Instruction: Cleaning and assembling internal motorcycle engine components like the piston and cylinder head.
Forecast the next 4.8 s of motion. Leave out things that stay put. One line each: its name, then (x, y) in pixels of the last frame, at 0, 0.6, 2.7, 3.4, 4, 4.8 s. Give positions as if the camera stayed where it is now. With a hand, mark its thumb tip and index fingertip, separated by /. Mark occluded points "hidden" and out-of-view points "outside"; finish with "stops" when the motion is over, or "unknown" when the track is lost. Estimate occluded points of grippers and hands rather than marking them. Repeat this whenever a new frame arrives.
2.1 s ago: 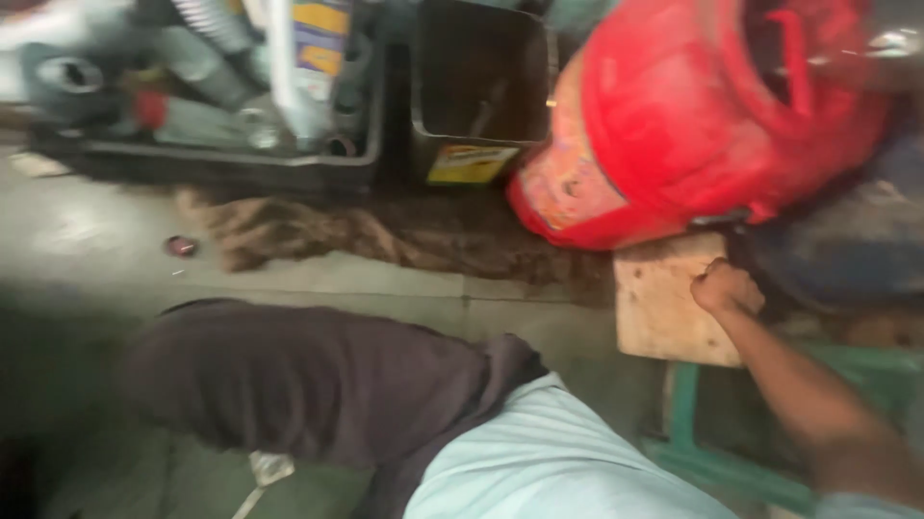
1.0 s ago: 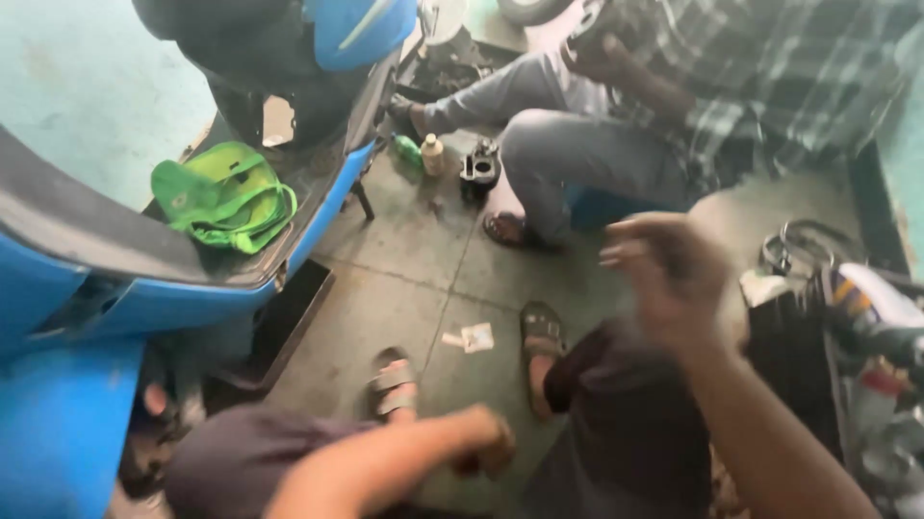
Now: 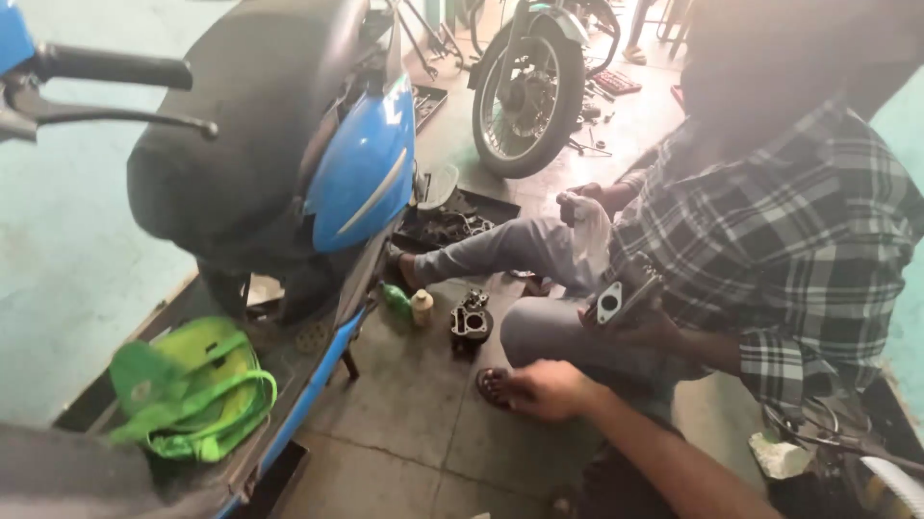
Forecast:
metal cylinder head: (624, 296) (624, 296) (503, 439) (273, 388) (181, 450) (184, 462)
reddish-brown rag: hidden outside (489, 446) (317, 431) (226, 485) (396, 471)
left hand: outside outside (525, 446)/(502, 390) (261, 397)/(266, 405) (151, 464)/(176, 456) (374, 480)/(367, 448)
right hand: (522, 414)/(523, 401) outside unknown

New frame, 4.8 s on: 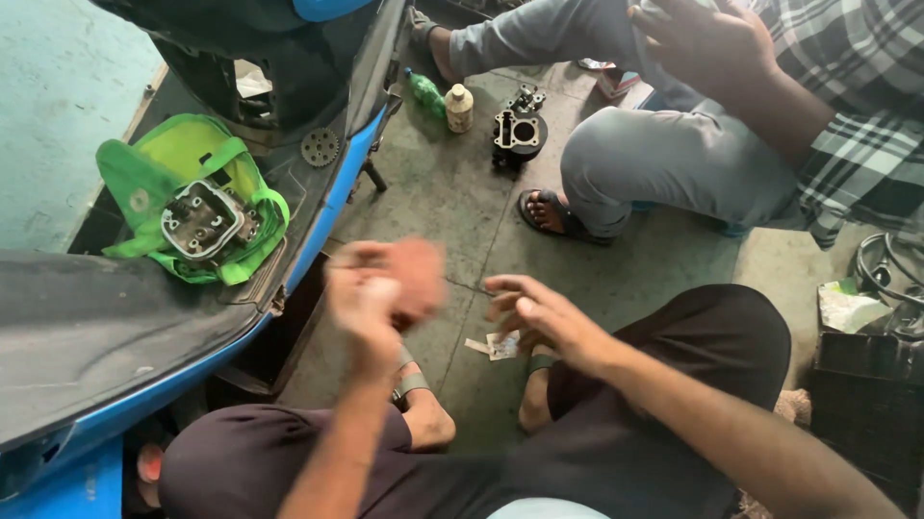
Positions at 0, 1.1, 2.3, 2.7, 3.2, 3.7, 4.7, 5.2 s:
reddish-brown rag: (410, 280) (522, 316) (489, 336) (507, 326) (518, 304) (507, 252) (449, 422) (383, 274)
left hand: (386, 285)/(382, 252) (511, 293)/(510, 299) (517, 315)/(505, 301) (502, 312)/(491, 254) (512, 313)/(515, 277) (417, 289)/(515, 255) (372, 313)/(434, 224) (404, 247)/(412, 244)
right hand: (514, 309)/(491, 299) (523, 354)/(509, 352) (593, 232)/(519, 180) (549, 218)/(522, 183) (565, 197)/(532, 180) (510, 257)/(512, 225) (468, 400)/(450, 386) (592, 326)/(476, 317)

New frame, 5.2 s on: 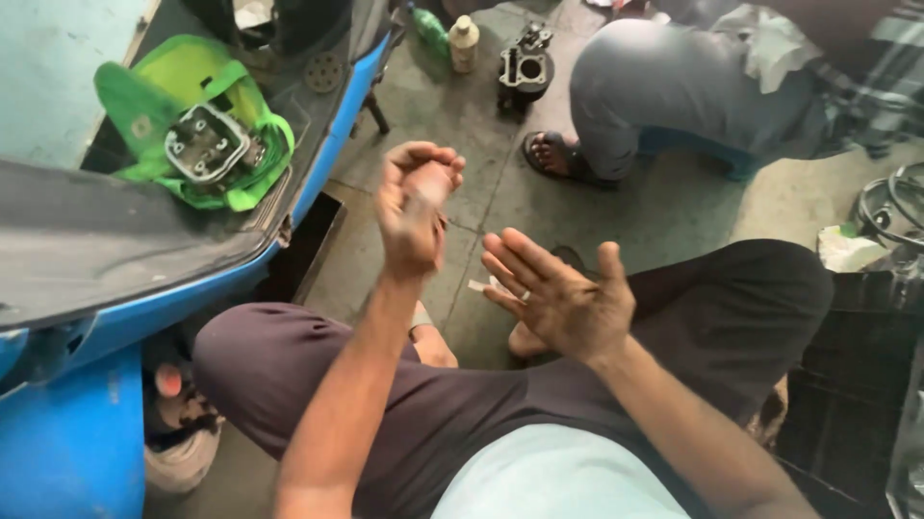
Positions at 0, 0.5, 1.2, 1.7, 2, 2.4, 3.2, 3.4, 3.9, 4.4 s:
reddish-brown rag: (430, 195) (573, 251) (508, 329) (501, 356) (469, 342) stops
silver piston: hidden hidden (638, 112) (666, 144) (681, 228) (616, 288) (588, 297) (583, 324) (584, 350) (592, 328)
left hand: (444, 180)/(452, 176) (587, 320)/(596, 286) (538, 285)/(524, 289) (521, 356)/(522, 326) (461, 219)/(453, 217) (605, 326)/(592, 231) (602, 328)/(588, 262) (582, 353)/(589, 264) (562, 378)/(587, 293) (339, 359)/(308, 361)
right hand: (617, 249)/(508, 246) (606, 221)/(574, 226) (714, 146)/(643, 118) (732, 130)/(664, 108) (784, 211)/(676, 185) (724, 285)/(613, 225) (693, 452)/(699, 455) (694, 414)/(705, 404) (597, 359)/(588, 259) (619, 377)/(621, 255)

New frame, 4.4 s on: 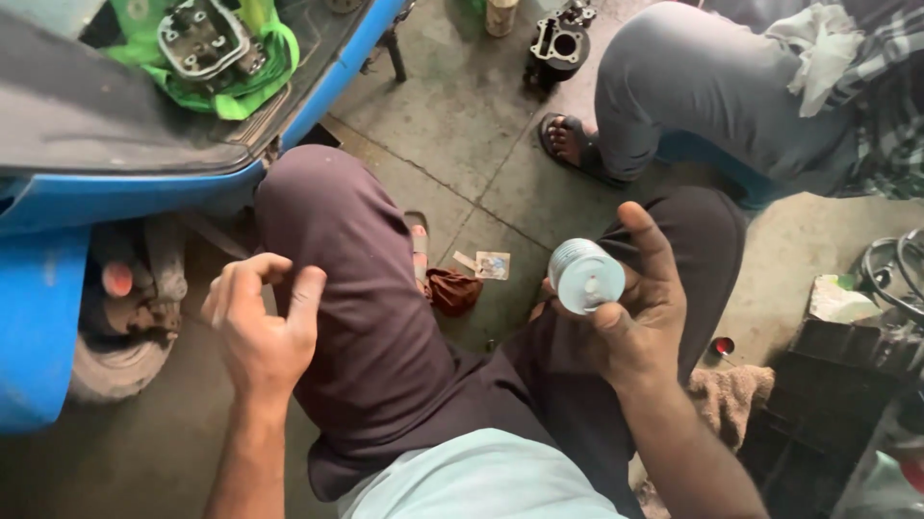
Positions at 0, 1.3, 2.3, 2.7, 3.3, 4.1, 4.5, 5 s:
silver piston: (586, 277) (632, 255) (587, 299) (575, 263) (574, 268) (542, 205) (544, 195) (513, 184)
left hand: (317, 271)/(284, 266) (281, 398)/(265, 373) (596, 324)/(598, 255) (593, 303)/(582, 226) (589, 308)/(576, 228) (544, 207)/(540, 170) (544, 189)/(539, 158) (495, 162)/(517, 150)
right hand: (608, 321)/(629, 210) (642, 299)/(652, 227) (679, 279)/(679, 238) (684, 242)/(670, 190) (593, 301)/(610, 222) (823, 218)/(767, 172) (823, 213)/(761, 158) (849, 206)/(772, 143)

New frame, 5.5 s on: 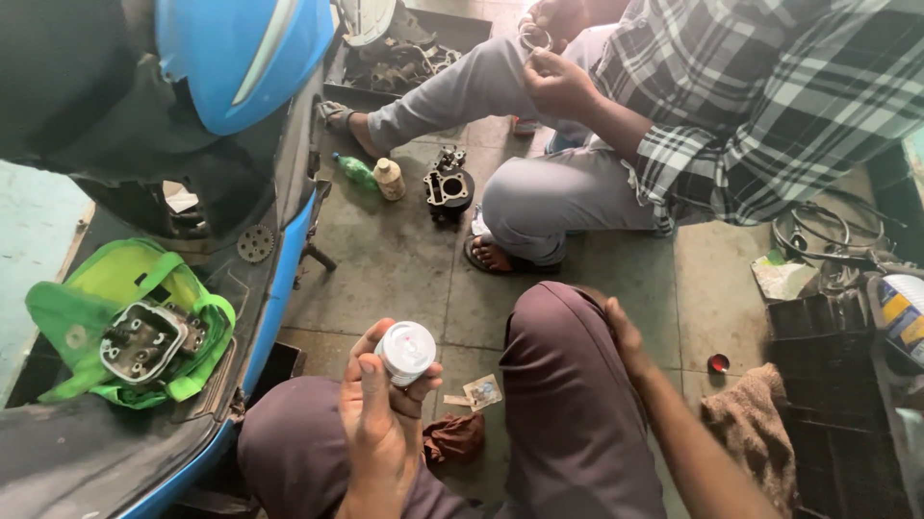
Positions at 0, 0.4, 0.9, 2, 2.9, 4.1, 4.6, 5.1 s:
silver piston: (406, 353) (408, 355) (407, 359) (412, 363) (421, 351) (422, 349) (425, 348) (467, 410)
left hand: (366, 362)/(386, 326) (368, 364)/(387, 328) (368, 369)/(388, 332) (375, 371)/(395, 337) (389, 365)/(401, 328) (387, 359)/(403, 322) (388, 358)/(404, 322) (434, 380)/(465, 328)
right hand: (616, 298)/(572, 289) (599, 278)/(544, 266) (591, 289)/(566, 272) (589, 289)/(570, 274) (588, 353)/(557, 306) (523, 347)/(511, 323) (528, 345)/(517, 324) (595, 357)/(575, 321)

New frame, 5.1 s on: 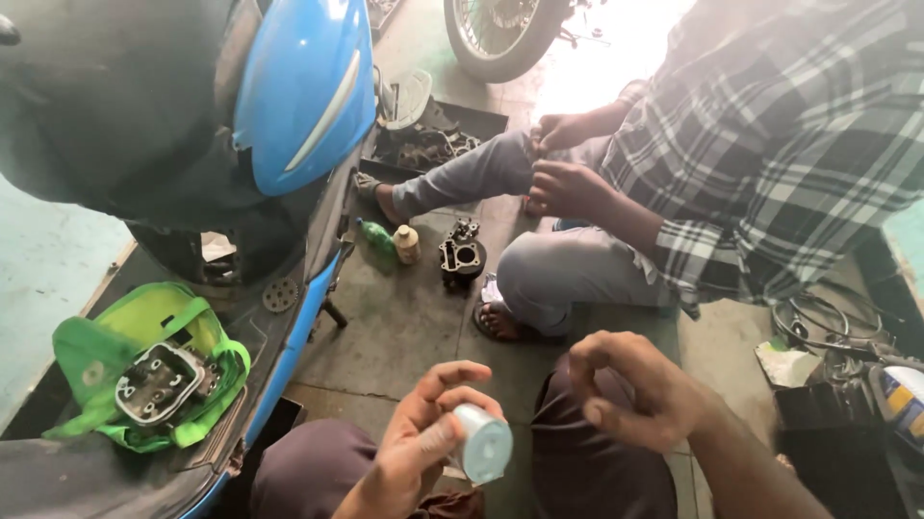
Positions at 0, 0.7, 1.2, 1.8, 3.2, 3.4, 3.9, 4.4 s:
silver piston: (479, 444) (426, 427) (423, 428) (423, 439) hidden (414, 403) (417, 386) (444, 405)
thin metal piston ring: hidden (539, 189) (539, 186) (526, 193) (453, 346) (456, 352) (474, 340) (469, 348)
left hand: (451, 412)/(477, 368) (393, 394)/(433, 395) (390, 396)/(428, 395) (400, 399)/(430, 405) (451, 363)/(444, 347) (452, 367)/(443, 349) (423, 356)/(433, 342) (400, 388)/(430, 370)
right hand: (597, 397)/(577, 363) (562, 216)/(561, 187) (558, 197)/(560, 186) (545, 195)/(543, 190) (487, 354)/(476, 345) (485, 358)/(473, 349) (498, 345)/(497, 332) (490, 368)/(489, 351)

